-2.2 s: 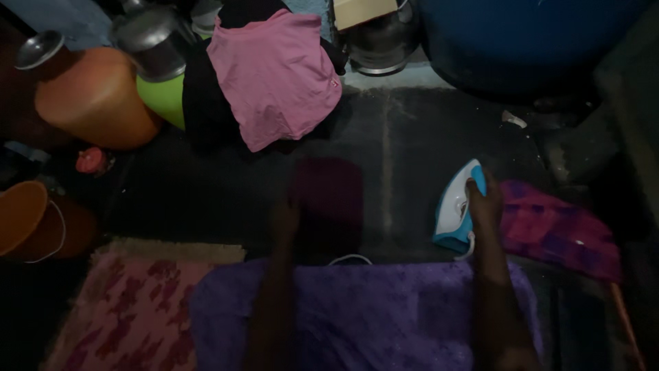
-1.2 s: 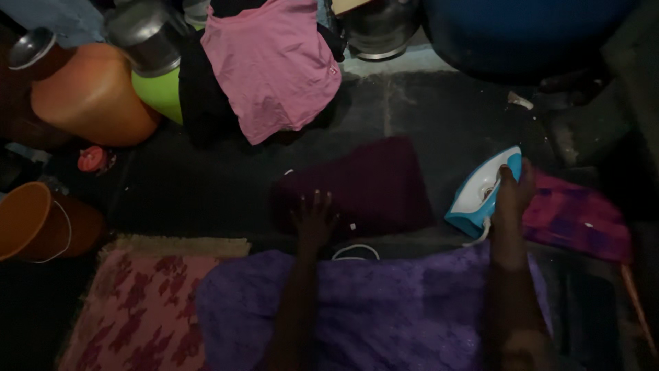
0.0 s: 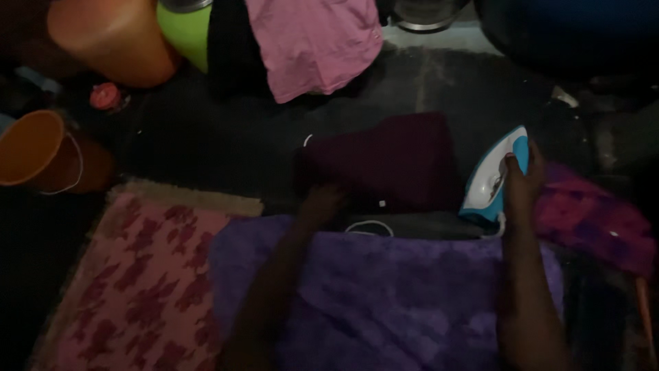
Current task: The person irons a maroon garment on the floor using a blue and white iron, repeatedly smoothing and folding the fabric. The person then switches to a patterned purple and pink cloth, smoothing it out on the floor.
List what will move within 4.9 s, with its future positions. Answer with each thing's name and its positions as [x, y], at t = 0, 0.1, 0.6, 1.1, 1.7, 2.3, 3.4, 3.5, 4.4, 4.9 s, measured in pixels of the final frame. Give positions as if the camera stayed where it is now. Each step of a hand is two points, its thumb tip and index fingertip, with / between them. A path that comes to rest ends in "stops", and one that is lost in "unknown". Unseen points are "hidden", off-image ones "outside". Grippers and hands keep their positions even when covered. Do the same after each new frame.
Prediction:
blue and white iron: [496, 178] [486, 177] [392, 165] [401, 147] [421, 182] [424, 141] [491, 175] [519, 171] [552, 165] [551, 168]
left hand: [348, 203]/[352, 191] [351, 201]/[355, 187] [361, 202]/[365, 183] [368, 211]/[368, 184] [366, 213]/[371, 184] [371, 212]/[371, 184] [349, 194]/[352, 175] [380, 187]/[378, 166] [440, 180]/[432, 154] [487, 209]/[462, 175]
right hand: [510, 155]/[531, 140] [499, 157]/[517, 141] [394, 146]/[408, 134] [401, 120]/[418, 113] [417, 153]/[430, 140] [429, 112]/[440, 105] [531, 153]/[525, 147] [565, 157]/[545, 159] [595, 170]/[573, 172] [598, 170]/[573, 167]

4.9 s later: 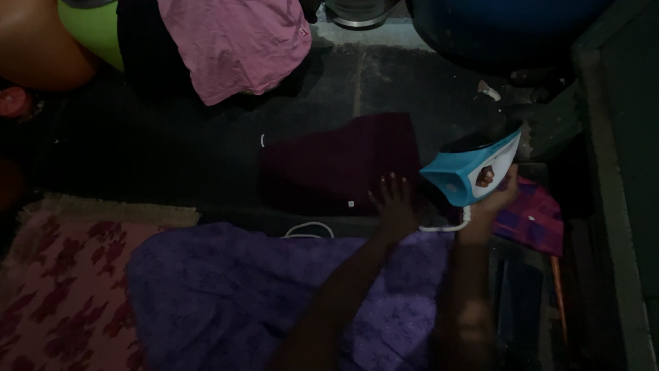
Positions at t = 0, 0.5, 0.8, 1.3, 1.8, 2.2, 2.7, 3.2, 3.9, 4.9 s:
blue and white iron: [476, 168] [457, 170] [384, 178] [434, 178] [430, 163] [424, 170] stops
maroon shorts: [343, 165] [343, 165] [343, 165] [343, 165] [343, 165] [331, 170] [325, 162] [332, 168] [333, 171] [321, 173]
left hand: [426, 209]/[402, 177] [316, 219]/[322, 191] [301, 211]/[302, 190] [276, 190]/[276, 172] [273, 187]/[270, 172] [276, 193]/[276, 176] [294, 184]/[282, 179] [277, 171]/[258, 165] [265, 187]/[260, 180] [270, 181]/[261, 174]
right hand: [518, 167]/[498, 165] [501, 158]/[478, 160] [405, 157]/[416, 138] [449, 160]/[464, 147] [442, 137]/[445, 136] [375, 205]/[373, 188] [377, 177]/[382, 166] [402, 182]/[395, 171] [409, 195]/[412, 197] [382, 175]/[390, 164]

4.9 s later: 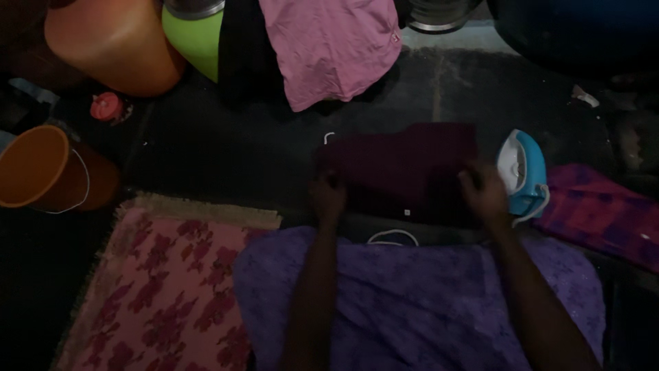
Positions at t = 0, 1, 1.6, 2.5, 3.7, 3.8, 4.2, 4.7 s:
blue and white iron: [521, 173] [512, 144] [396, 181] [410, 172] [443, 176] [447, 167] [464, 140] [464, 191]
maroon shorts: [402, 173] [410, 161] [418, 163] stops
left hand: [340, 179]/[330, 173] [362, 190]/[358, 169] [379, 196]/[372, 163] [383, 201]/[374, 166] [381, 201]/[371, 167] [380, 199]/[370, 166] [378, 200]/[372, 168] [363, 179]/[357, 169]
right hand: [463, 176]/[470, 165] [526, 162]/[552, 132] [398, 183]/[404, 150] [406, 160]/[411, 133] [444, 162]/[454, 136] [449, 152]/[458, 129] [468, 124]/[481, 100] [463, 178]/[469, 148]

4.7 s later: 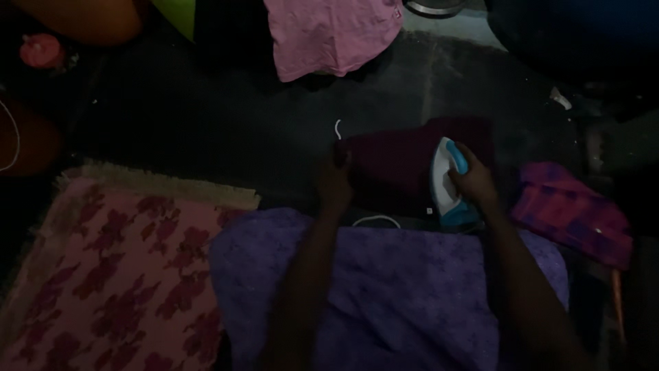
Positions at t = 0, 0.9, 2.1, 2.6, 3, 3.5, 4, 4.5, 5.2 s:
blue and white iron: [452, 184] [483, 130] [483, 171] [484, 151] [499, 186] [513, 179] stops
maroon shorts: [417, 167] [417, 167] [417, 167] [417, 167] [417, 167] [407, 151] [412, 161] [421, 200] [464, 129]
left hand: [352, 164]/[346, 152] [391, 206]/[394, 174] [384, 207]/[376, 167] [383, 203]/[374, 162] [360, 189]/[357, 156] [353, 162]/[341, 126] [365, 173]/[352, 151] [415, 248]/[424, 243] [333, 152]/[339, 132]
right hand: [451, 172]/[460, 143] [487, 115]/[503, 92] [487, 158]/[499, 138] [489, 139]/[503, 117] [500, 171]/[514, 155] [516, 162]/[538, 147] [433, 187]/[432, 165] [435, 182]/[415, 156] [538, 159]/[547, 151]

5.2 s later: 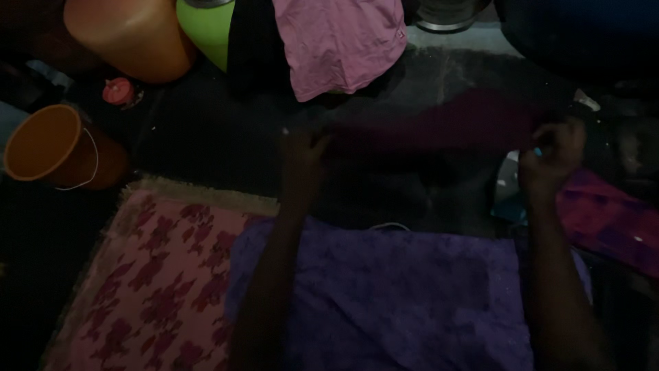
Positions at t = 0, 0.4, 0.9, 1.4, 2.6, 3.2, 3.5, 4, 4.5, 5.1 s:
blue and white iron: [512, 189] [512, 189] [512, 189] [515, 177] [368, 157] [388, 177] [420, 194] [427, 195] [436, 167] [448, 167]
maroon shorts: [438, 126] [402, 159] [404, 156] [406, 162] [406, 162] [406, 162] [409, 168] stops
left hand: [326, 158]/[330, 140] [323, 180]/[322, 176] [331, 178]/[318, 181] [336, 180]/[326, 182] [342, 175]/[334, 173] [337, 178]/[327, 173] [336, 181]/[327, 175] [377, 193]/[376, 170] [374, 203]/[371, 173] [372, 202]/[368, 169]
right hand: [527, 150]/[533, 141] [472, 205]/[473, 195] [464, 176]/[469, 174] [523, 168]/[541, 156] [361, 143]/[363, 120] [390, 166]/[385, 137] [421, 187]/[422, 154] [429, 191]/[426, 160] [435, 154]/[437, 125] [448, 155]/[446, 126]

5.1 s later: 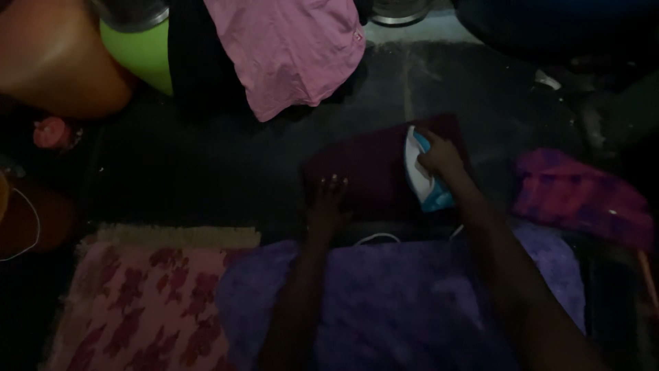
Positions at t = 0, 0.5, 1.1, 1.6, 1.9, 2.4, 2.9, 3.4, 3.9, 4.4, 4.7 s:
blue and white iron: [425, 171] [482, 180] [493, 166] [471, 174] [471, 174] [471, 174] [471, 174] [471, 174] [471, 174] [496, 170] [495, 153]
maroon shorts: [387, 170] [387, 170] [390, 185] [378, 194] [385, 236] [272, 154] [89, 318] [137, 305] stops
left hand: [354, 213]/[345, 180] [339, 204]/[327, 186] [320, 182]/[304, 174] [368, 238]/[365, 214] [385, 259]/[371, 233] [215, 250]/[210, 238] outside/[167, 363] [212, 342]/[215, 333] [353, 262]/[355, 253] [365, 228]/[363, 218] [370, 233]/[372, 224]
right hand: [424, 157]/[418, 128] [480, 162]/[484, 136] [490, 148]/[506, 123] [377, 245]/[355, 210] [363, 272]/[354, 243] [215, 233]/[201, 218] [181, 229]/[184, 232] [343, 194]/[338, 185] [502, 188]/[504, 182] [485, 172]/[507, 153] [491, 156]/[501, 143]

